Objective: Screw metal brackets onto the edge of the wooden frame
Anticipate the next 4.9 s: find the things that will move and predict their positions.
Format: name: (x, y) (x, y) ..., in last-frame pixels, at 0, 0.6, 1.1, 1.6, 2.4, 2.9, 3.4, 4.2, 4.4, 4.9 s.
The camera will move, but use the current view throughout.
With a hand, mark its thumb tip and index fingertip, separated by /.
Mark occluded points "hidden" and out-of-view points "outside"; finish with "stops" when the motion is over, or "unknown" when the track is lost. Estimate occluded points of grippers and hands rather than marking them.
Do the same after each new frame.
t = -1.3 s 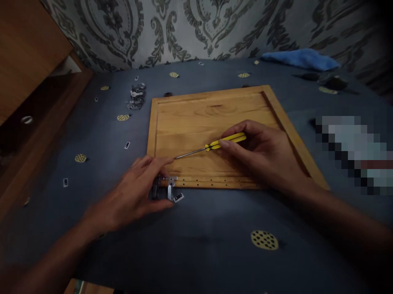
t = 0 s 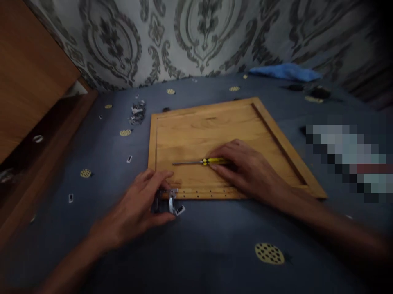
yellow and black screwdriver: (206, 162) (185, 164) stops
left hand: (169, 210)/(174, 176) (175, 214)/(175, 176) (178, 218)/(178, 177) (179, 218)/(179, 180) (179, 219)/(178, 183) (179, 219)/(177, 184) (178, 220)/(177, 184) (179, 221)/(177, 186) stops
right hand: (212, 162)/(210, 162) (192, 149)/(192, 147) (137, 131)/(137, 123) (137, 130)/(138, 122) (135, 126)/(137, 119) (134, 126)/(135, 120) (137, 129)/(136, 122) (133, 134)/(131, 126) (133, 139)/(131, 132) (139, 145)/(137, 138)

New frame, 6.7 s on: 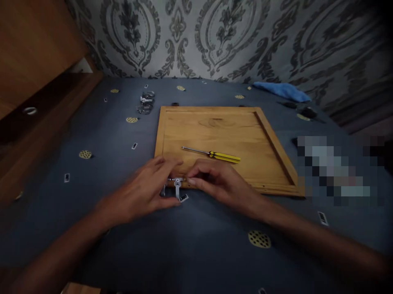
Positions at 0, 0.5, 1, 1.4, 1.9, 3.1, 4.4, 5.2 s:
yellow and black screwdriver: (212, 154) (212, 154) (212, 154) (212, 154) (212, 154) (211, 153) (221, 166) (210, 165)
small metal screw: (185, 180) (180, 181) (177, 181) (178, 179) (183, 182) hidden hidden hidden
right hand: (185, 179)/(188, 184) (182, 181)/(181, 184) (178, 180)/(178, 185) (179, 175)/(183, 183) (191, 185)/(181, 184) (216, 164)/(210, 152) (242, 152)/(244, 159) (220, 156)/(226, 160)

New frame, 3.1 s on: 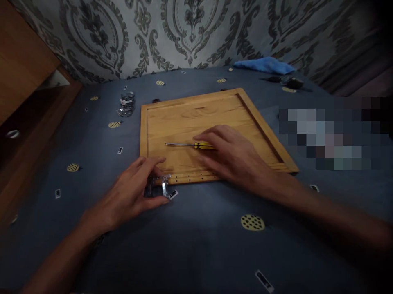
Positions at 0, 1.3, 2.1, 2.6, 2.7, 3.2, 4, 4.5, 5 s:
yellow and black screwdriver: (196, 145) (198, 159) (186, 159) (140, 145) (138, 142) (139, 143) (149, 140) (147, 144) (146, 144)
left hand: (165, 195)/(167, 162) (165, 196)/(167, 163) (165, 193)/(166, 162) (166, 193)/(159, 176) (167, 194)/(160, 178) (167, 193)/(161, 173) (169, 193)/(160, 180) (168, 193)/(163, 172) (167, 193)/(163, 172)
right hand: (199, 156)/(192, 144) (200, 142)/(208, 148) (180, 150)/(190, 152) (122, 148)/(125, 151) (124, 144)/(124, 149) (129, 146)/(138, 145) (124, 137)/(163, 143) (130, 150)/(161, 152) (133, 148)/(165, 150)

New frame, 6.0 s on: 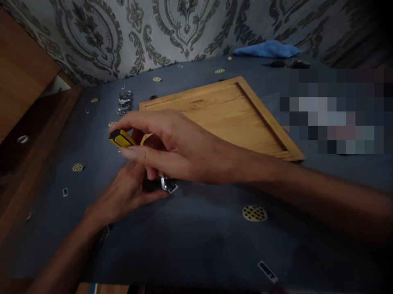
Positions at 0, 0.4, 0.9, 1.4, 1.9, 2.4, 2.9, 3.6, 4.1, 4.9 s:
yellow and black screwdriver: (128, 145) (134, 144) (138, 130) (137, 136) (134, 142) (124, 147) (126, 148) (124, 155) (134, 141) (135, 145)
right hand: (117, 154)/(123, 152) (115, 154)/(136, 144) (123, 128)/(137, 136) (123, 140)/(136, 143) (116, 152)/(135, 146) (113, 163)/(121, 159) (117, 159)/(105, 150) (115, 166)/(117, 161) (113, 145)/(137, 141) (118, 153)/(137, 148)

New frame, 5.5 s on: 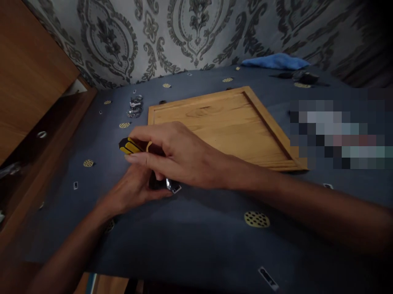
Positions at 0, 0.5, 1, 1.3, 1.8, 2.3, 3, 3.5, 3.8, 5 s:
yellow and black screwdriver: (134, 150) (125, 153) (135, 145) (136, 144) (177, 142) (173, 145) (170, 151) (171, 153) (173, 152) (180, 147)
left hand: (172, 185)/(165, 174) (172, 186)/(165, 175) (173, 186)/(167, 174) (174, 187)/(168, 169) (174, 189)/(170, 159) (173, 190)/(171, 158) (174, 194)/(173, 161) (175, 192)/(174, 161) (173, 191)/(170, 161) (172, 187)/(167, 162)
right hand: (123, 158)/(144, 164) (113, 161)/(127, 161) (120, 153)/(144, 148) (122, 149)/(143, 144) (163, 135)/(180, 139) (162, 141)/(182, 147) (158, 149)/(171, 150) (162, 149)/(174, 150) (163, 149)/(173, 149) (167, 141)/(185, 147)

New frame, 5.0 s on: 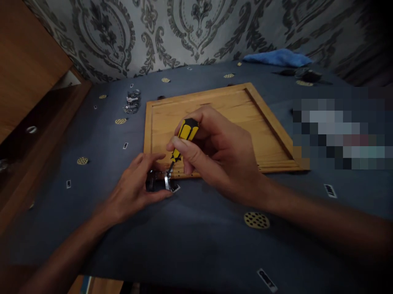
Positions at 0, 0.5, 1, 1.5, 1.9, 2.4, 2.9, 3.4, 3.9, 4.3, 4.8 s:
yellow and black screwdriver: (180, 145) (167, 147) (144, 134) (147, 139) (160, 135) (153, 135) (146, 145) (142, 138) (151, 129) (153, 129) (152, 134)
left hand: (170, 187)/(166, 160) (170, 185)/(164, 167) (171, 183)/(161, 169) (170, 185)/(162, 167) (169, 185)/(160, 173) (169, 185)/(162, 168) (167, 186)/(159, 171) (172, 185)/(162, 168) (169, 185)/(161, 168) (170, 185)/(161, 172) (169, 184)/(161, 167)
right hand: (166, 139)/(185, 145) (157, 134)/(150, 132) (131, 138)/(133, 135) (129, 145)/(147, 145) (136, 130)/(162, 136) (134, 135)/(150, 140) (128, 153)/(145, 147) (130, 146)/(138, 140) (135, 131)/(149, 122) (140, 132)/(149, 121) (138, 138)/(143, 127)

